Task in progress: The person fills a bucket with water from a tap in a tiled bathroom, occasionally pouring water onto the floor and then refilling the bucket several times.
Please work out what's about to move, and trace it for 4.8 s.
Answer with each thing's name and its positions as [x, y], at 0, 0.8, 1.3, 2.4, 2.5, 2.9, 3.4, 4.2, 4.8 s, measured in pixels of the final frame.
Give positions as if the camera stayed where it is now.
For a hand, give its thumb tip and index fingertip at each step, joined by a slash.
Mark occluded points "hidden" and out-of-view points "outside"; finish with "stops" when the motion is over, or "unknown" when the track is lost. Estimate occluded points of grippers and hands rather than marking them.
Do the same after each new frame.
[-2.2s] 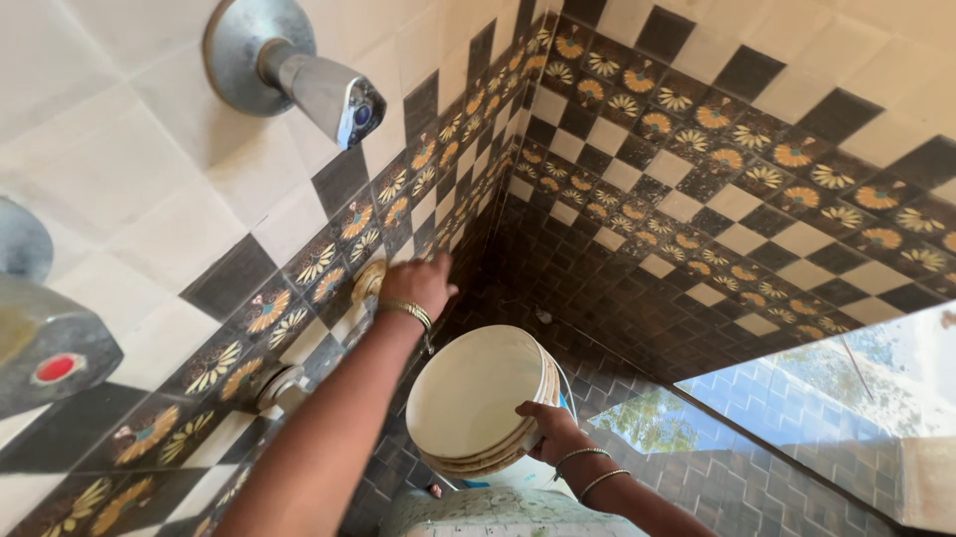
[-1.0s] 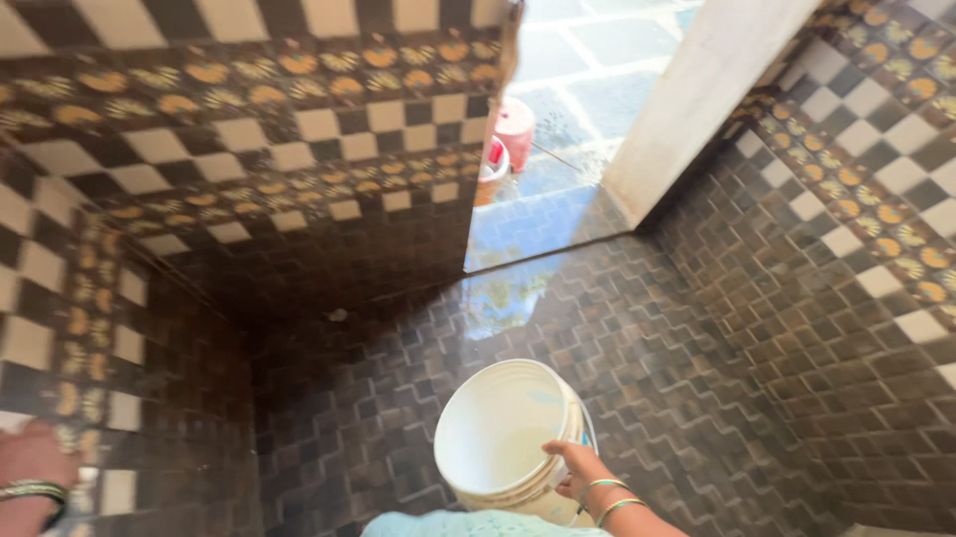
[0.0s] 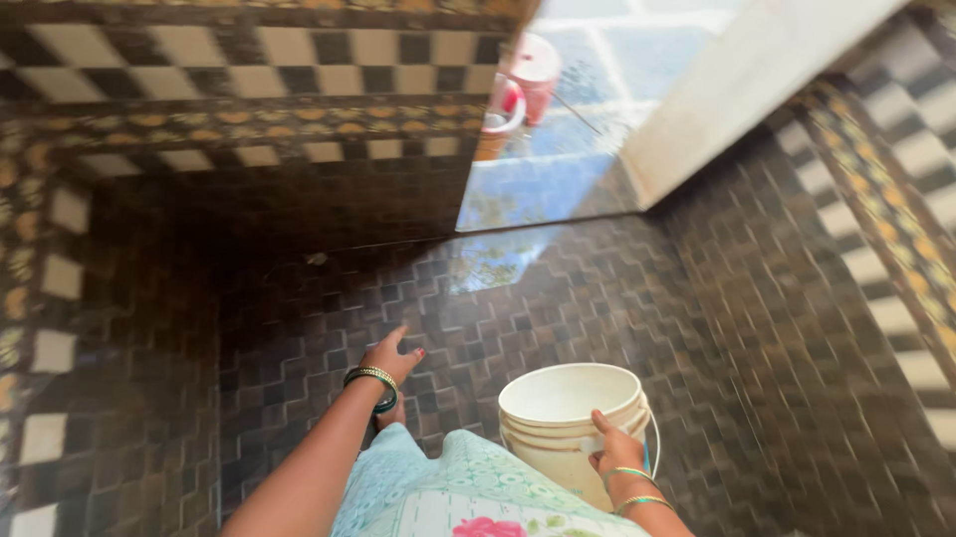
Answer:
white plastic bucket with blue label: [574, 433] [506, 284] [501, 339] [568, 439] [603, 471] [636, 496] outside outside [733, 465]
left hand: [422, 354]/[402, 327] [329, 318]/[321, 312] [298, 314]/[291, 310] [368, 345]/[360, 340] [389, 345]/[382, 339] [413, 381]/[404, 374] [413, 381]/[405, 375] [547, 351]/[542, 348] [572, 352]/[566, 352]
right hand: [593, 412]/[602, 429] [540, 303]/[540, 313] [500, 289]/[521, 304] [595, 423]/[608, 446] [620, 448]/[636, 479] [608, 459]/[641, 483] outside outside [788, 481]/[778, 479]

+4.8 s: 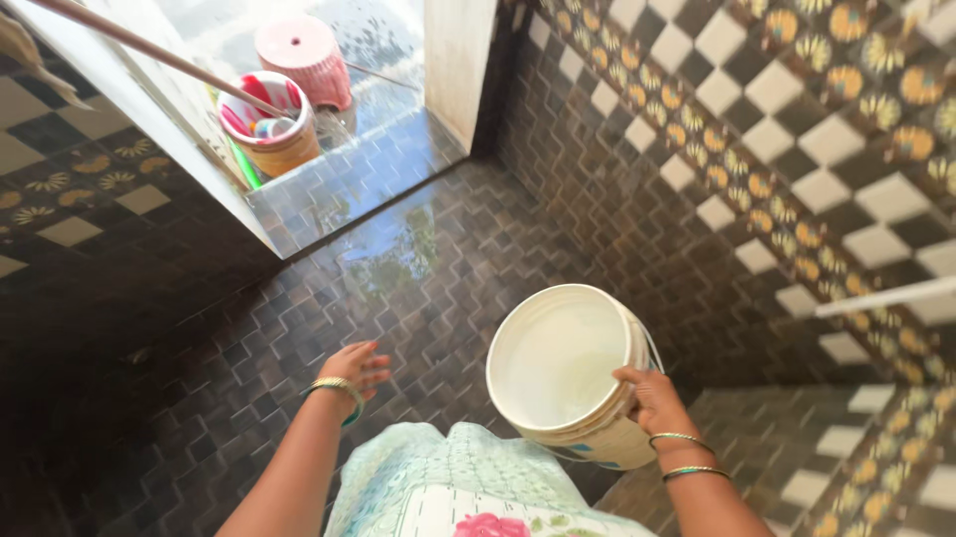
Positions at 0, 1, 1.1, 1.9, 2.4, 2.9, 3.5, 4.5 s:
white plastic bucket with blue label: [575, 374] [552, 297] [546, 298] [543, 333] [503, 340] [527, 355] [443, 427] [436, 459]
left hand: [372, 345]/[375, 345] [391, 411]/[392, 409] [398, 455]/[399, 452] outside outside outside outside outside
right hand: [617, 370]/[618, 368] [578, 280]/[578, 272] [565, 277]/[572, 270] [508, 324]/[537, 305] [550, 319]/[553, 317] [487, 388]/[501, 359] [481, 389]/[477, 378] [370, 499]/[388, 452]

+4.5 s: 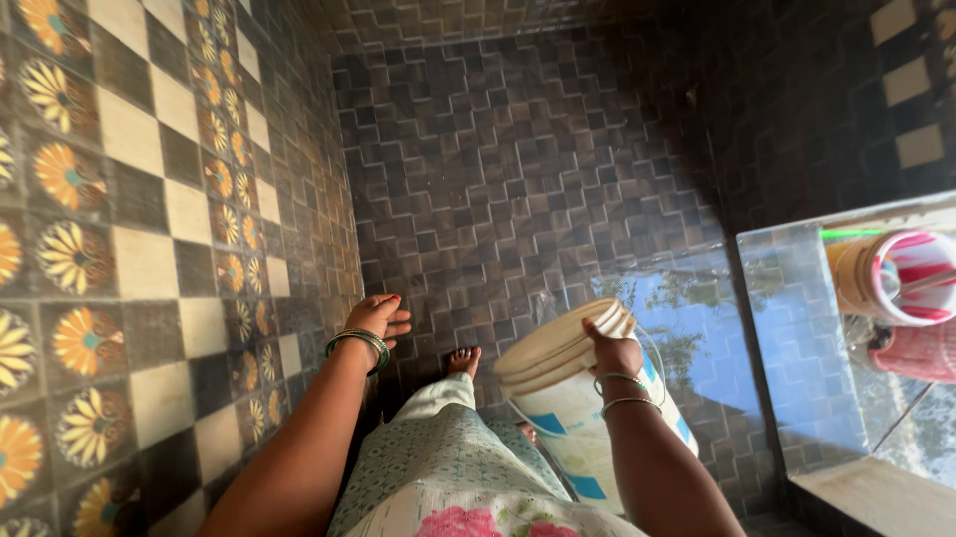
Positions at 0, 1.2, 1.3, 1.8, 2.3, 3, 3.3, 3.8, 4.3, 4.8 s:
white plastic bucket with blue label: [586, 395] [634, 261] [642, 230] [678, 193] [651, 84] outside outside outside outside outside
left hand: [396, 298]/[397, 299] [438, 143]/[436, 152] [451, 138]/[449, 146] [485, 88]/[481, 97] outside outside outside outside outside outside
right hand: [581, 326]/[603, 350] [623, 203]/[654, 201] [617, 175]/[647, 194] [721, 167]/[717, 196] [702, 75]/[705, 102] outside outside outside outside outside

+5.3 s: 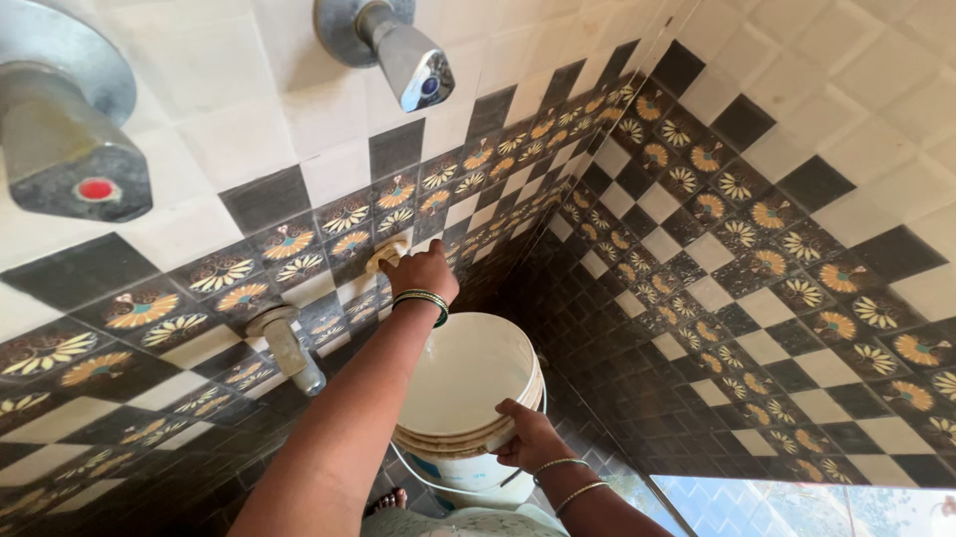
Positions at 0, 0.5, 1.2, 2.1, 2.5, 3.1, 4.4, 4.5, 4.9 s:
cream plastic tap handle: [420, 254] [418, 256] [416, 258] [420, 260] [420, 258] [422, 256] [421, 263] [415, 272] [416, 257]
left hand: [436, 273]/[434, 244] [441, 269]/[436, 257] [439, 274]/[433, 261] [434, 270]/[436, 262] [435, 269]/[436, 262] [437, 269]/[437, 263] [438, 277]/[440, 265] [430, 302]/[434, 284] [460, 283]/[434, 257]
right hand: [499, 404]/[497, 425] [500, 420]/[499, 439] [509, 421]/[508, 437] [504, 423]/[502, 440] [499, 423]/[503, 439] [497, 430]/[502, 448] [500, 424]/[502, 439] [495, 420]/[499, 438] [484, 423]/[491, 435]

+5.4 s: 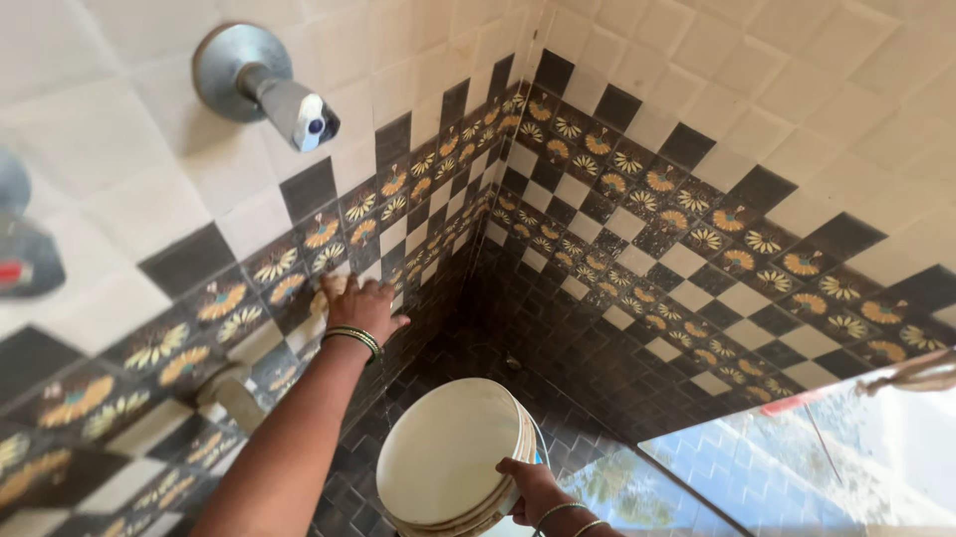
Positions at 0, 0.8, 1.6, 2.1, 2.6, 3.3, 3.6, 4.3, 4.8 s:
white plastic bucket with blue label: [459, 458] outside outside outside outside outside outside outside outside
cream plastic tap handle: [356, 294] [412, 324] stops
left hand: [407, 325]/[391, 289] outside outside outside outside outside outside outside outside
right hand: [500, 464]/[508, 484] outside outside outside outside outside outside outside outside

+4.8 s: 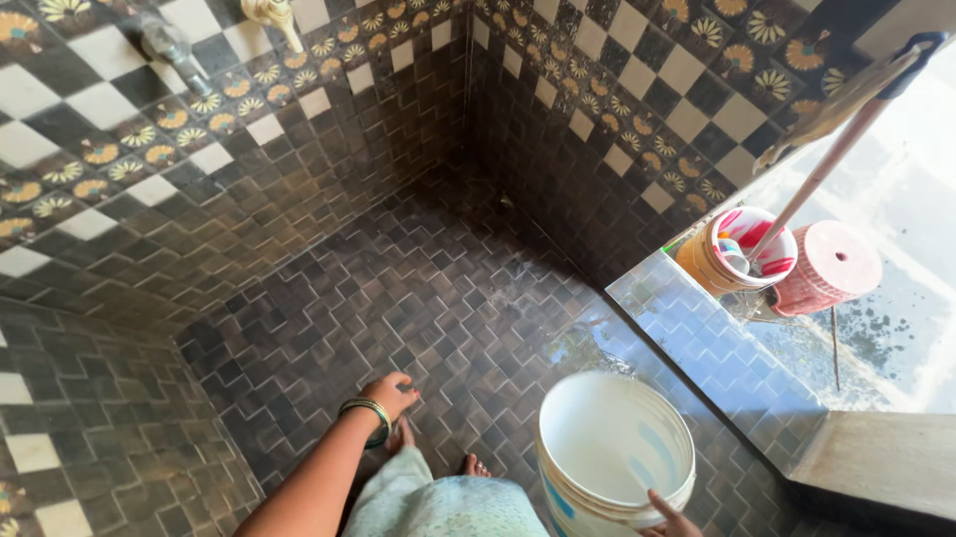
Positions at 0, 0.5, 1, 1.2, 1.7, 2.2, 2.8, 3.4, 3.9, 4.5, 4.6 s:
white plastic bucket with blue label: [615, 455] [608, 456] [557, 365] [554, 377] [520, 382] [543, 306] [543, 294] [511, 247] [349, 138] [332, 164] [338, 169]
left hand: [416, 393]/[406, 379] [393, 360]/[384, 349] [365, 315]/[360, 309] [361, 308]/[355, 301] [318, 335]/[311, 330] [344, 286]/[337, 280] [304, 72]/[297, 56] [288, 33]/[289, 14] [287, 34]/[306, 21] [274, 9]/[265, 0] [278, 28]/[265, 16]
right hand: [647, 479]/[643, 478] [592, 399]/[624, 425] [607, 406]/[597, 415] [596, 381]/[593, 400] [496, 327]/[523, 349] [583, 335]/[566, 358] [532, 254]/[555, 284] [539, 246]/[547, 265] [392, 150]/[402, 166] [366, 163]/[373, 184] [371, 165]/[377, 186]

